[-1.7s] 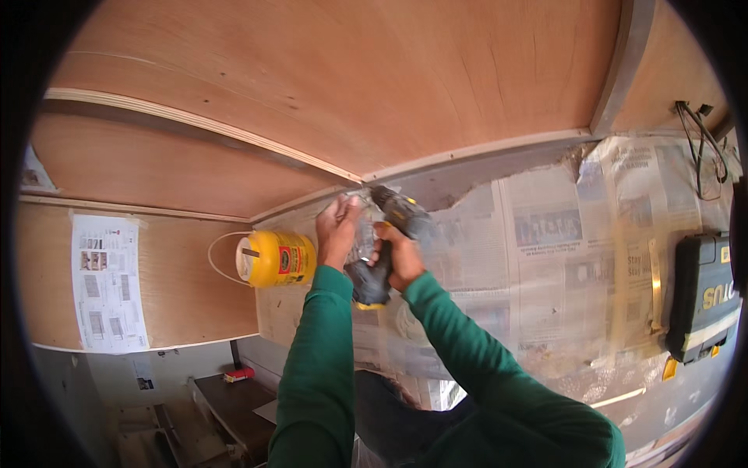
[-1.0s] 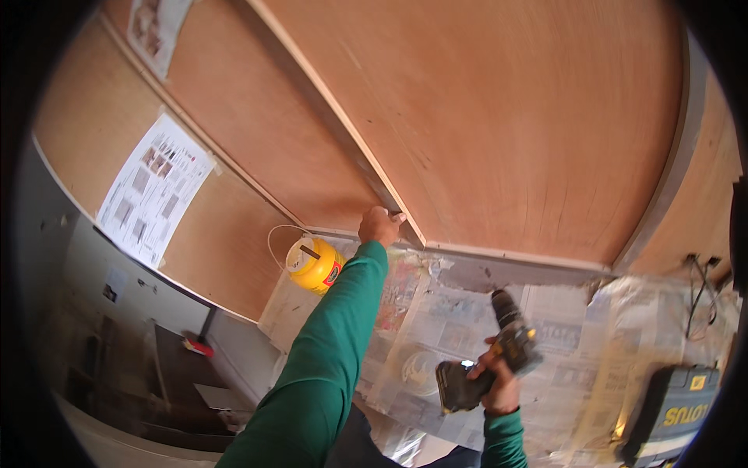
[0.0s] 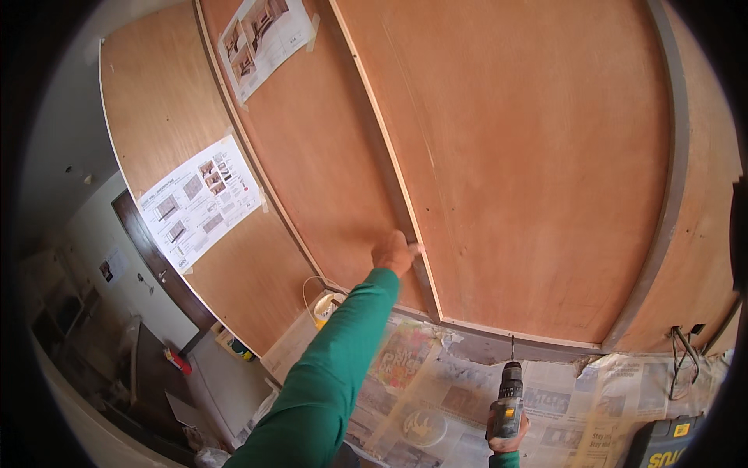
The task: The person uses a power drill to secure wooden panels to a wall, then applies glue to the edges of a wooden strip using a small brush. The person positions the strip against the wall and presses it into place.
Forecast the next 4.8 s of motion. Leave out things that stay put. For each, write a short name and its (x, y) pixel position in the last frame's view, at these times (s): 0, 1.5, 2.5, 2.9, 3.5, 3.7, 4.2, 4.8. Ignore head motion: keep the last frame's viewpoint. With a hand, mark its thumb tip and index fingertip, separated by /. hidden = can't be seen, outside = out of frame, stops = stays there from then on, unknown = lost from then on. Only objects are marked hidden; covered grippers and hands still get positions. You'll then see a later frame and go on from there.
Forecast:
cordless power drill: (507, 406) (498, 398) (514, 391) (521, 383) (518, 381) (515, 380) (505, 387) (495, 398)
left hand: (421, 243)/(400, 245) (412, 221)/(393, 229) (346, 387)/(347, 381) (316, 398)/(307, 394) (319, 397)/(309, 394) (318, 397)/(308, 394) (347, 353)/(345, 349) (400, 199)/(384, 146)
right hand: (493, 415)/(502, 404) (484, 415)/(497, 401) (497, 403)/(503, 401) (505, 398)/(511, 389) (502, 396)/(507, 391) (498, 395)/(507, 386) (492, 402)/(502, 394) (482, 413)/(498, 401)

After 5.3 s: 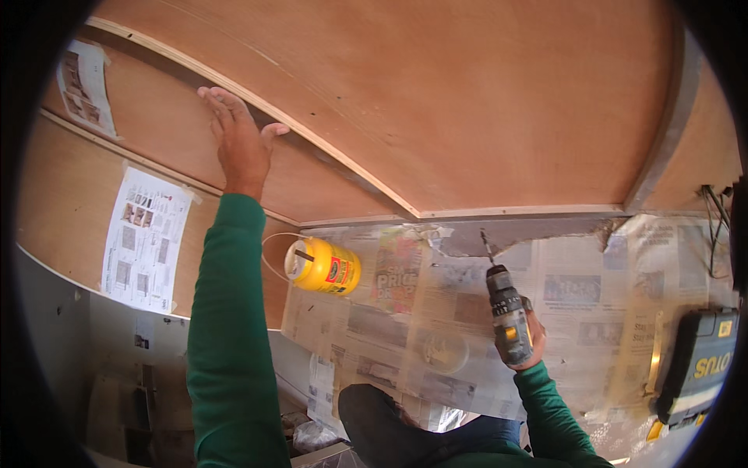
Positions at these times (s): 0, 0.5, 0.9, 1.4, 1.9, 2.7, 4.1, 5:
cordless power drill: (508, 316) (505, 316) (503, 318) (506, 326) (522, 304) (529, 290) (528, 310) (535, 332)
left hand: (284, 118)/(219, 88) (281, 121)/(222, 92) (278, 124)/(225, 98) (336, 157)/(258, 118) (383, 181)/(338, 150) (394, 348)/(392, 340) (410, 224)/(388, 220) (417, 219)/(397, 210)
right hand: (500, 329)/(514, 306) (499, 334)/(512, 313) (498, 335)/(511, 315) (498, 338)/(514, 318) (509, 324)/(520, 304) (516, 310)/(523, 300) (509, 329)/(523, 313) (509, 344)/(526, 328)

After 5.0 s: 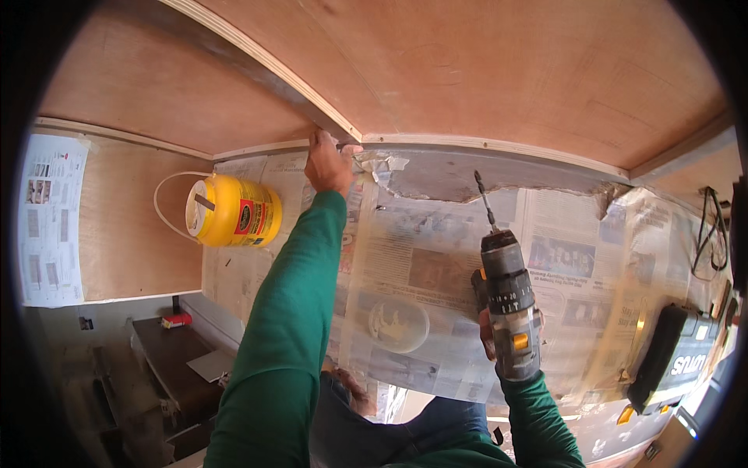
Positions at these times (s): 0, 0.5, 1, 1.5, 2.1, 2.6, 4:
cordless power drill: (510, 304) (489, 301) (502, 285) (519, 257) (513, 252) (309, 266) (343, 285)
left hand: (354, 147)/(329, 135) (310, 105)/(294, 106) (327, 113)/(296, 121) (276, 323)/(280, 320) (315, 357)/(306, 349) outside (257, 359)/(255, 356)
right hand: (477, 317)/(498, 298) (466, 320)/(495, 291) (479, 306)/(494, 289) (505, 295)/(522, 252) (493, 272)/(534, 224) (344, 321)/(350, 264) (334, 296)/(352, 262)

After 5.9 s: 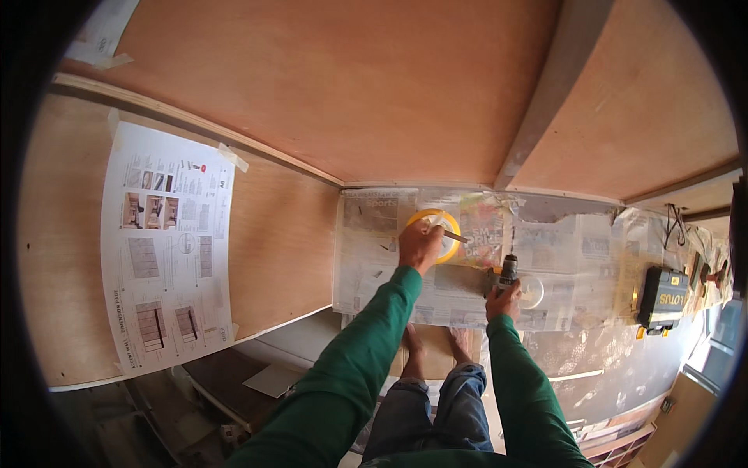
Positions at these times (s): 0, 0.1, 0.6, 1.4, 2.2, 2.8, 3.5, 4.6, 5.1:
long plywood strip: (187, 121) (187, 121) (187, 121) (187, 121) (106, 26) hidden (100, 103) (75, 341) (134, 461)
left hand: (439, 227)/(433, 232) (442, 237)/(436, 244) (431, 244)/(425, 237) unknown
right hand: (495, 288)/(519, 279) (497, 288)/(522, 281) (491, 265)/(513, 252) (476, 278)/(505, 255) (497, 305)/(522, 291) (515, 380)/(526, 376) (529, 404)/(533, 407) (539, 368)/(548, 368) (540, 357)/(544, 360)

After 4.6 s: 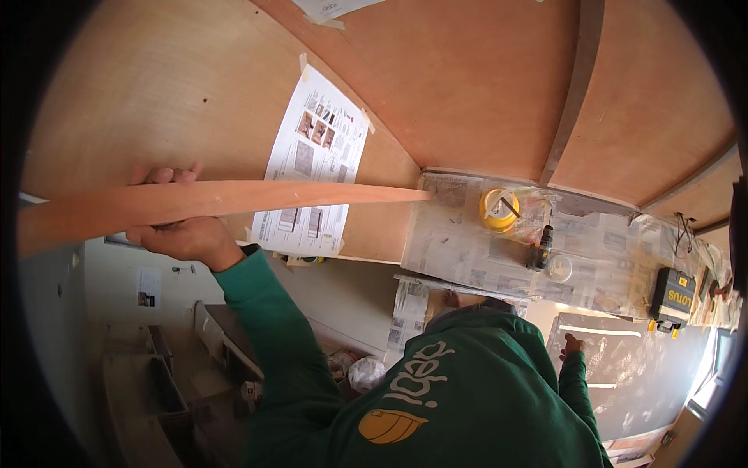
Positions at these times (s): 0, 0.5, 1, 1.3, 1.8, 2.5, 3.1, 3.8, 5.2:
long plywood strip: (205, 199) (213, 325) (228, 407) (257, 410) (280, 382) (264, 380) (285, 375) stops
left hand: (128, 224)/(142, 163) (118, 404)/(105, 334) outside/(118, 432) outside/(125, 444) (182, 424)/(180, 387) (208, 413)/(210, 369) (236, 397)/(243, 368) (223, 373)/(229, 359) (218, 396)/(222, 374)
right hand: (566, 334)/(572, 340) (567, 323)/(570, 329) (563, 304)/(563, 310) (554, 309)/(554, 313) (571, 319)/(573, 323) (526, 259)/(532, 255) (487, 197)/(495, 204) (473, 214)/(476, 212) (522, 227)/(524, 227)

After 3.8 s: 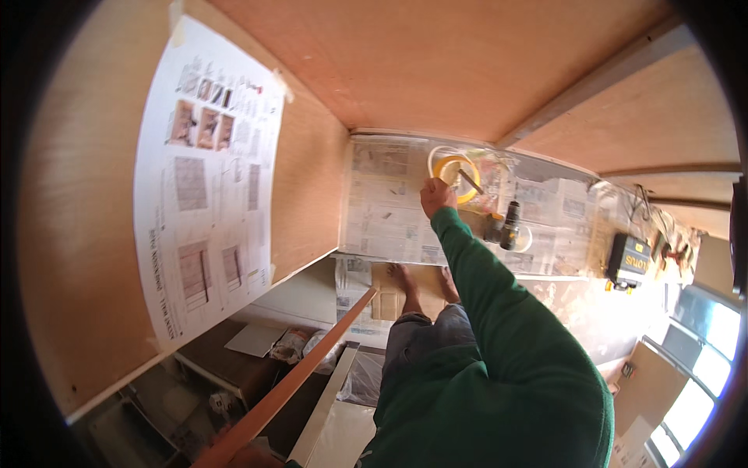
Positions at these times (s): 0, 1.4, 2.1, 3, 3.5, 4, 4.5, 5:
long plywood strip: (257, 419) (258, 424) (268, 416) (263, 407) (218, 423) (146, 443) hidden hidden
small glue brush: (470, 181) (484, 190) (466, 175) (466, 184) (481, 186) (475, 131) hidden hidden
left hand: (211, 462)/(205, 437) outside/(207, 451) outside/(206, 443) (210, 452)/(199, 439) (209, 454)/(196, 430) (141, 433)/(147, 426) unknown
right hand: (429, 189)/(432, 185) (488, 202)/(490, 200) (471, 178)/(474, 180) (474, 188)/(471, 189) (482, 190)/(480, 194) (478, 155)/(473, 146) unknown

